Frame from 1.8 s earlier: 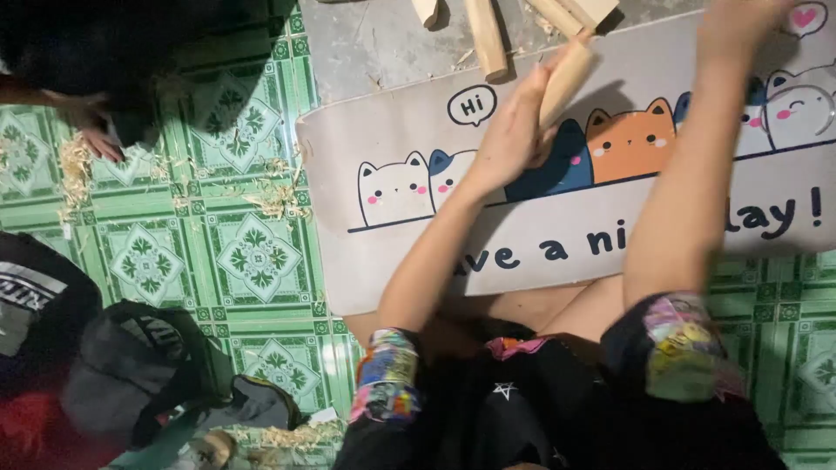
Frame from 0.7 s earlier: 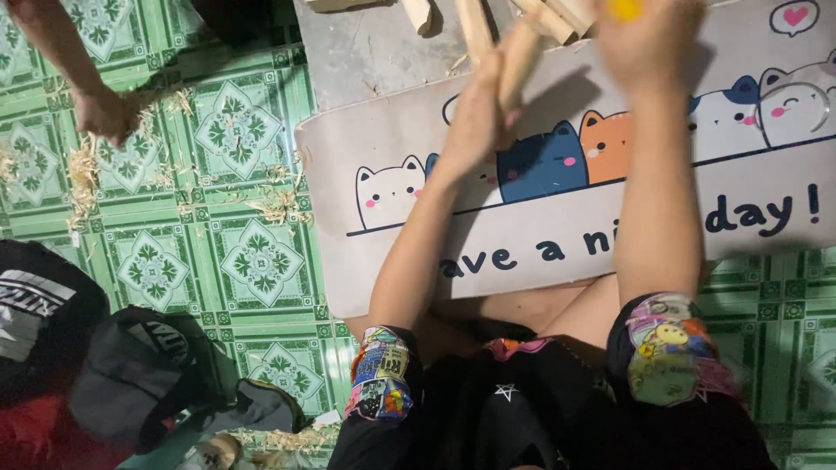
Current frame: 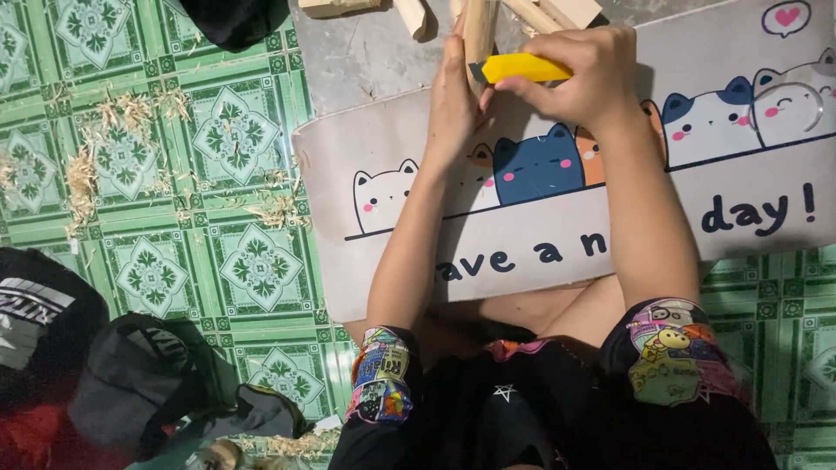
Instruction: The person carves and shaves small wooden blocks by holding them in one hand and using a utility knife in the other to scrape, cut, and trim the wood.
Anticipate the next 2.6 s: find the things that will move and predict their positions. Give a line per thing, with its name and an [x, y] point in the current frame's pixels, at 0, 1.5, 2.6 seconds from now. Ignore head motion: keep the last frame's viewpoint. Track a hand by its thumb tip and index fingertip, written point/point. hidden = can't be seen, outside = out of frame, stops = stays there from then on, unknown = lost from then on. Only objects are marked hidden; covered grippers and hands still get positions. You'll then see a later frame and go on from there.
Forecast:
yellow utility knife: [522, 68] [511, 75] [525, 38]
whittled wooden block: [478, 42] [461, 65] [468, 11]
left hand: [452, 56]/[471, 12] [430, 48]/[481, 50] [434, 29]/[489, 6]
right hand: [492, 82]/[522, 52] [485, 87]/[509, 62] [498, 57]/[523, 23]

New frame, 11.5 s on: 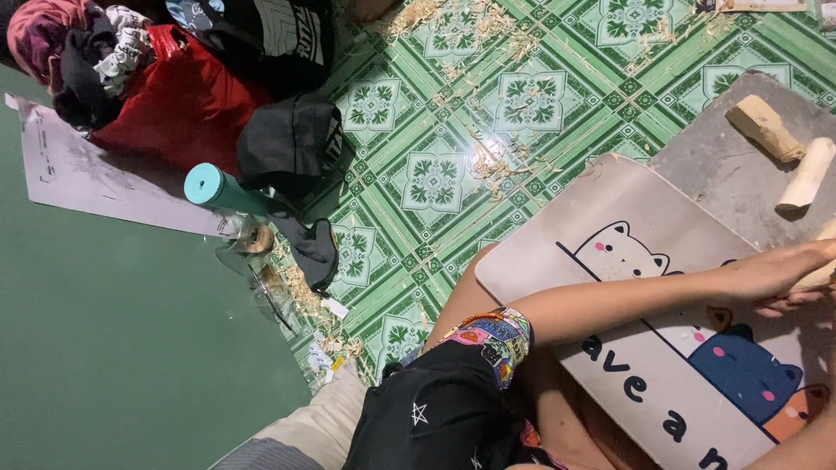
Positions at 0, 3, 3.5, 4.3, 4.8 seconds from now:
yellow utility knife: hidden hidden hidden [810, 296] [757, 303]
whittled wooden block: [818, 268] [807, 248] [804, 258] [823, 257] [752, 259]
left hand: [824, 254]/outside [811, 240]/outside [805, 249]/outside [795, 246]/[818, 257] [742, 241]/[748, 265]

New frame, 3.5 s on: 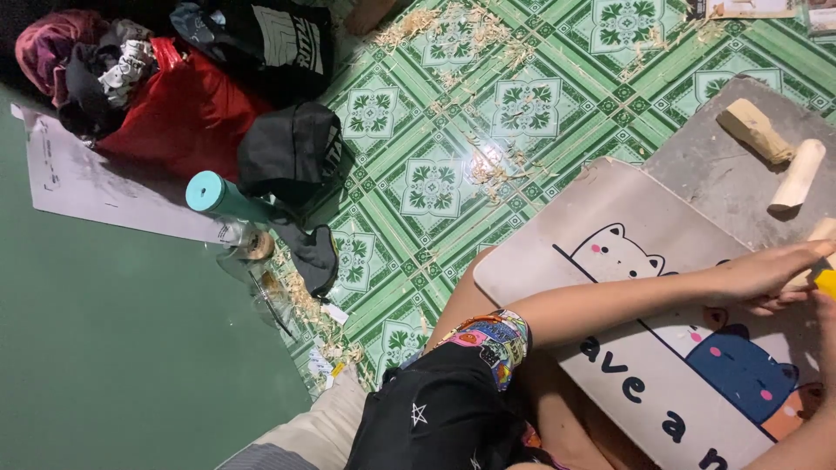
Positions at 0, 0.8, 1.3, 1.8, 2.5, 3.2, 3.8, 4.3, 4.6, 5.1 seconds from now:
yellow utility knife: hidden [822, 295] [766, 304] [758, 308] [747, 312] [757, 316] [753, 319] [762, 326] outside [746, 320]
whittled wooden block: [813, 256] outside outside outside outside outside outside outside outside outside
left hand: [813, 247]/outside [802, 245]/[827, 254] [747, 241]/[756, 265] [733, 254]/[756, 254] [738, 247]/[735, 286] [751, 262]/[727, 305] [735, 259]/[741, 277] [753, 271]/[738, 304] [743, 272]/[730, 307] [727, 263]/[734, 271]

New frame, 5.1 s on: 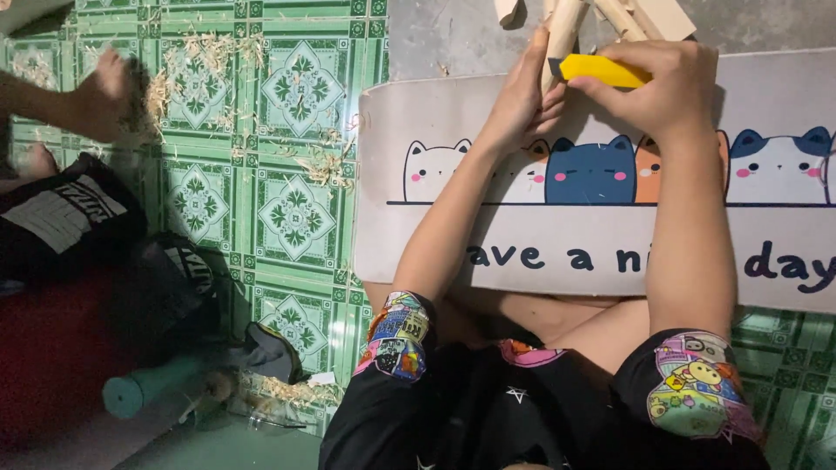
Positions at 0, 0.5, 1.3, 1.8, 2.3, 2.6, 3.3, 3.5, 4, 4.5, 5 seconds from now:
yellow utility knife: [601, 70] [607, 67] [618, 69] [642, 52] [642, 71] [652, 66] [650, 59] [642, 51] [608, 41] [581, 50] [567, 62]
whittled wooden block: [560, 42] [580, 23] [536, 68] [482, 63] [482, 63] [451, 59] [380, 47] [406, 43] [465, 34] [516, 47] [529, 46]
left hand: [533, 42]/[564, 24] [539, 42]/[571, 83] [574, 74]/[577, 49] [635, 110]/[644, 71] [535, 81]/[539, 41] unknown
right hand: [571, 74]/[600, 47] [574, 72]/[606, 47] [588, 72]/[621, 35] [637, 68]/[665, 47] [611, 63]/[655, 60] [612, 61]/[667, 56] [613, 69]/[660, 48] [597, 58]/[652, 41] [578, 46]/[613, 23] [554, 64]/[596, 39] [554, 64]/[571, 37]

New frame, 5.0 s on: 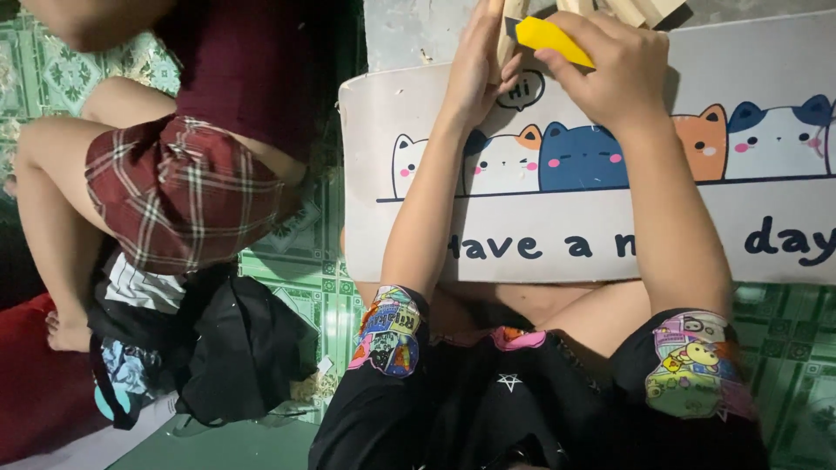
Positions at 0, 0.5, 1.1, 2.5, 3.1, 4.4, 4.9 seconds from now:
yellow utility knife: [553, 42] [561, 36] [558, 56] [575, 48] [569, 56] [578, 35] [582, 46]
whittled wooden block: [509, 31] [522, 33] [507, 60] [516, 39] [511, 38] [472, 52] [476, 59]
left hand: [488, 18]/outside [495, 24]/[522, 1] [538, 73]/[525, 1] [545, 54]/outside [544, 64]/outside [547, 45]/outside [547, 50]/outside
right hand: [539, 44]/[556, 15] [546, 36]/[561, 9] [550, 56]/[554, 33] [554, 49]/[568, 22] [549, 61]/[563, 29] [558, 41]/[575, 7] [565, 52]/[575, 18]

